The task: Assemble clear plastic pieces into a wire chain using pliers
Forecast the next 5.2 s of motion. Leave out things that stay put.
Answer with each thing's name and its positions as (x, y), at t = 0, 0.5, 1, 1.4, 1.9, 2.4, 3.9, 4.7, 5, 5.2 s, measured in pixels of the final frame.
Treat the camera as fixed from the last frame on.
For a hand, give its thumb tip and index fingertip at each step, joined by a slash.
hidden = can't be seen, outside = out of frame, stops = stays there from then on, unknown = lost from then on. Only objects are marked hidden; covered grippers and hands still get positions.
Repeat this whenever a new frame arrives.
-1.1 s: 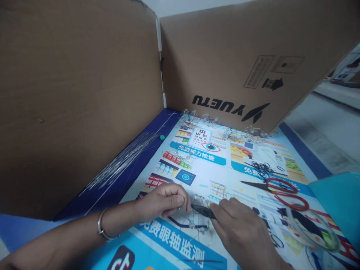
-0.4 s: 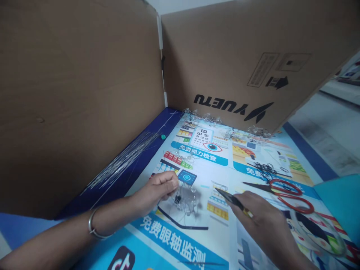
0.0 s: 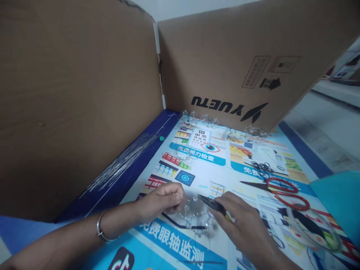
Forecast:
needle-nose pliers with black and yellow handles: (213, 204) (204, 202) (207, 204) (205, 205) (205, 205) (202, 216) (209, 211) (209, 209) (204, 209) (204, 209)
wire chain of clear plastic pieces: (196, 216) (193, 218) (196, 220) (193, 217) (193, 217) (189, 222) (194, 220) stops
left hand: (183, 194)/(179, 206) (185, 198)/(183, 208) (178, 213)/(190, 214) (181, 190)/(177, 203) (185, 202)/(183, 211) (191, 179)/(187, 187) (188, 196)/(184, 194) (187, 202)/(189, 206) (184, 201)/(185, 208) (183, 201)/(184, 207)
right hand: (214, 208)/(211, 204) (201, 206)/(206, 216) (203, 208)/(208, 217) (202, 210)/(207, 219) (201, 210)/(208, 219) (198, 218)/(205, 227) (204, 214)/(204, 218) (204, 212)/(204, 216) (201, 213)/(204, 220) (201, 213)/(202, 214)

